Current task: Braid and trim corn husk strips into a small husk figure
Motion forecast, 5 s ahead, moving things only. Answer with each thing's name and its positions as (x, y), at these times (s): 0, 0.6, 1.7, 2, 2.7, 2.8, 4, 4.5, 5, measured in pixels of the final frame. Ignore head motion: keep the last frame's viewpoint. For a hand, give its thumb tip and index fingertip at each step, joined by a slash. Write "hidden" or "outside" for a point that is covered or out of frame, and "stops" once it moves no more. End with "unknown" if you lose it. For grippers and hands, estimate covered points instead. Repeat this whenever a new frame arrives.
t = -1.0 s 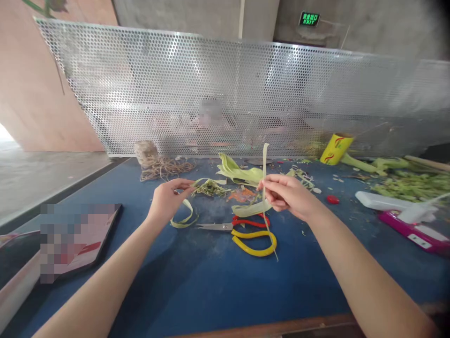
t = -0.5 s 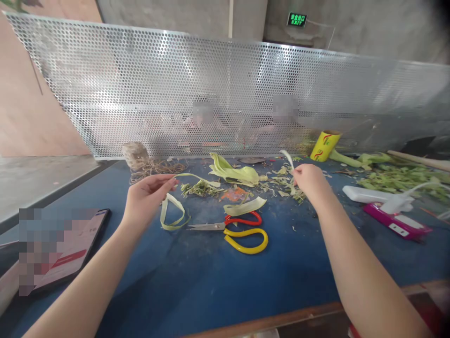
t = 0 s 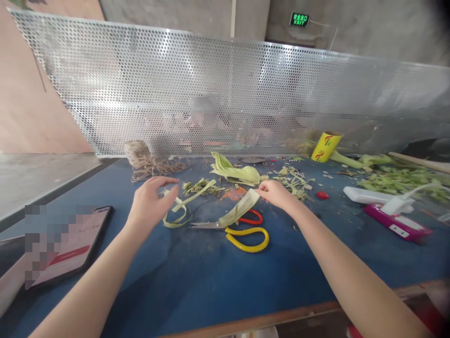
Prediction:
wide corn husk piece: (240, 208) (200, 252) (195, 255) (203, 257) (210, 251) (209, 251) (272, 176) (222, 208) (248, 201)
long pale green husk strip: hidden hidden hidden hidden hidden hidden (102, 228) (186, 211) (170, 203)
left hand: (178, 189)/(181, 186) (208, 204)/(210, 209) (210, 202)/(210, 203) (211, 204)/(210, 209) (209, 208)/(212, 197) (209, 210)/(214, 199) (144, 172)/(133, 179) (183, 192)/(175, 199) (176, 198)/(166, 199)
right hand: (255, 192)/(257, 198) (215, 201)/(218, 209) (211, 200)/(220, 212) (215, 196)/(223, 213) (220, 190)/(227, 206) (222, 189)/(228, 204) (280, 165)/(279, 165) (226, 193)/(227, 190) (228, 197)/(220, 197)

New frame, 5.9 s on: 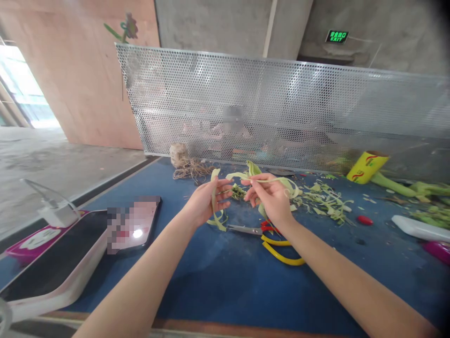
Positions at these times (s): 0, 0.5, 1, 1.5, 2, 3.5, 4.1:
narrow corn husk strip: (267, 181) (247, 224) (230, 239) (231, 244) (236, 241) (256, 211) (253, 237)
long pale green husk strip: (214, 199) (217, 206) (228, 232) (229, 244) (237, 239) (256, 211) (253, 237)
left hand: (220, 179)/(231, 183) (219, 181)/(229, 188) (234, 185)/(235, 201) (255, 199)/(243, 219) (261, 214)/(254, 227) (265, 214)/(260, 229) (257, 205)/(260, 207)
right hand: (253, 181)/(251, 182) (245, 209)/(233, 202) (245, 216)/(231, 208) (252, 202)/(251, 207) (258, 204)/(255, 209) (263, 198)/(268, 211) (262, 204)/(264, 224)

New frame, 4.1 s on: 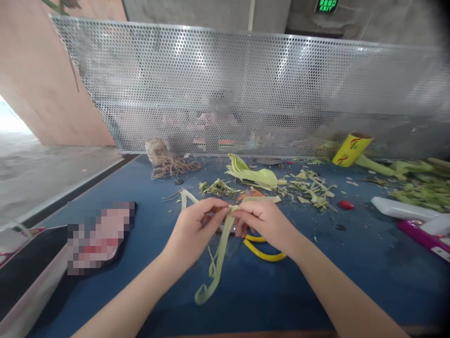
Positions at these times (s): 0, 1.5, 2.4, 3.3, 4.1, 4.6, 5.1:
narrow corn husk strip: (219, 252) (225, 271) (240, 241) (263, 233) (257, 215) (255, 208) (273, 210)
looped corn husk strip: (187, 198) (187, 198) (187, 198) (187, 198) (196, 212) (192, 195) (177, 206)
long pale green husk strip: (222, 250) (247, 268) (242, 239) (272, 233) (265, 217) (264, 211) (279, 211)
left hand: (228, 211)/(232, 212) (232, 218)/(235, 221) (245, 221)/(253, 230) (185, 193)/(188, 186) (187, 190)/(192, 186) (176, 172)/(173, 164) (165, 169)/(155, 157)
right hand: (233, 211)/(236, 231) (235, 217)/(246, 231) (254, 189)/(263, 208) (261, 178)/(261, 194) (259, 189)/(258, 199) (259, 184)/(258, 197) (278, 168)/(273, 177)

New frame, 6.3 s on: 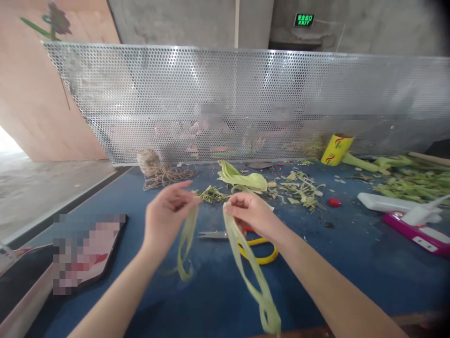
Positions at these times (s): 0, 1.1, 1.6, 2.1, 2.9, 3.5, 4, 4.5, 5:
narrow corn husk strip: (241, 263) (225, 259) (249, 221) (269, 204) (271, 207) (239, 237) (238, 256) (222, 256) (219, 248)
looped corn husk strip: (186, 239) (214, 259) (242, 220) (266, 204) (268, 207) (231, 242) (229, 262) (211, 261) (203, 246)
long pale green husk strip: (253, 263) (233, 260) (253, 223) (276, 206) (276, 208) (244, 239) (244, 256) (228, 258) (223, 248)
left hand: (199, 201)/(191, 184) (218, 219)/(185, 181) (245, 242)/(242, 251) unknown
right hand: (226, 207)/(230, 211) (216, 215)/(220, 218) (254, 179)/(255, 186) (287, 164)/(289, 174) (281, 168)/(284, 176) (239, 183)/(241, 186) (222, 205)/(219, 205) (225, 205)/(215, 198) (228, 206)/(227, 198)

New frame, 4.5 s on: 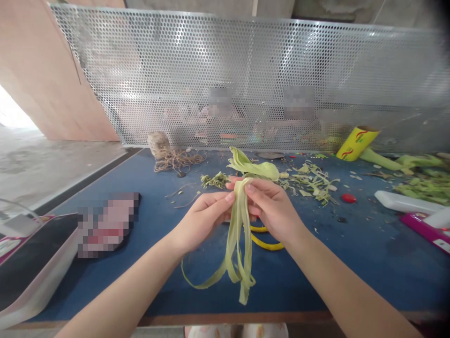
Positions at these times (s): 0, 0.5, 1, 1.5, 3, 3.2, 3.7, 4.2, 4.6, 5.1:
scissors with red and yellow handles: (253, 227) (253, 227) (253, 227) (253, 227) (253, 227) (253, 227) (253, 227) (248, 225) (248, 220) (262, 198)
narrow corn husk strip: (240, 237) (236, 229) (237, 229) (242, 238) (251, 252) (248, 250) (222, 239) (206, 228) (199, 225) (187, 222)
looped corn husk strip: (233, 239) (222, 225) (217, 231) (236, 240) (246, 256) (241, 253) (218, 239) (203, 228) (196, 225) (183, 223)
long pale green husk strip: (247, 239) (240, 229) (240, 230) (247, 239) (258, 252) (253, 251) (226, 241) (211, 229) (205, 225) (194, 222)
left hand: (241, 196)/(257, 212) (228, 191)/(237, 197) (229, 198)/(234, 192) (238, 198)/(237, 197) (238, 206)/(239, 212) (239, 205)/(239, 210) (240, 198)/(240, 198) (225, 188)/(225, 191) (216, 183)/(218, 187) (210, 179)/(206, 182)
right hand: (245, 187)/(234, 180) (246, 189)/(246, 181) (237, 194)/(246, 194) (241, 192)/(246, 187) (237, 200)/(236, 199) (241, 200)/(238, 201) (243, 190)/(239, 194) (263, 231)/(248, 216) (265, 226)/(252, 213) (264, 214)/(276, 201)

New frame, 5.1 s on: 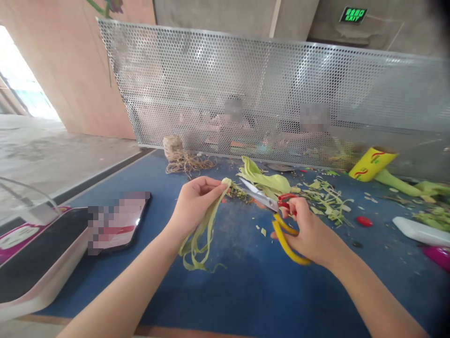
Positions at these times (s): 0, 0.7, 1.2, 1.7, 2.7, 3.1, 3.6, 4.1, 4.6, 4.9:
scissors with red and yellow handles: (278, 211) (278, 224) (281, 224) (336, 189) (345, 190) (293, 218) (282, 242) stops
narrow corn husk strip: (202, 228) (208, 242) (214, 238) (276, 171) (286, 168) (268, 202) (228, 232) (223, 206) (211, 198) (210, 202)
looped corn husk strip: (199, 228) (205, 241) (211, 238) (275, 171) (285, 167) (265, 202) (225, 232) (221, 206) (210, 198) (209, 202)
long pale green husk strip: (210, 229) (214, 243) (218, 240) (278, 171) (288, 168) (271, 203) (232, 232) (225, 206) (214, 198) (213, 202)
left hand: (229, 187)/(224, 189) (246, 204)/(241, 207) (250, 202)/(247, 204) (316, 162)/(317, 161) (322, 167)/(321, 167) (295, 171)/(289, 175) (239, 187)/(232, 194) (215, 172)/(209, 179) (188, 160)/(186, 167) (192, 162)/(188, 168)
right hand: (278, 228)/(292, 216) (275, 250)/(288, 230) (277, 246)/(292, 233) (322, 189)/(324, 198) (332, 193)/(343, 201) (289, 228)/(304, 225) (243, 220)/(236, 211) (225, 225)/(224, 233) (238, 230)/(240, 248) (252, 212)/(244, 198)

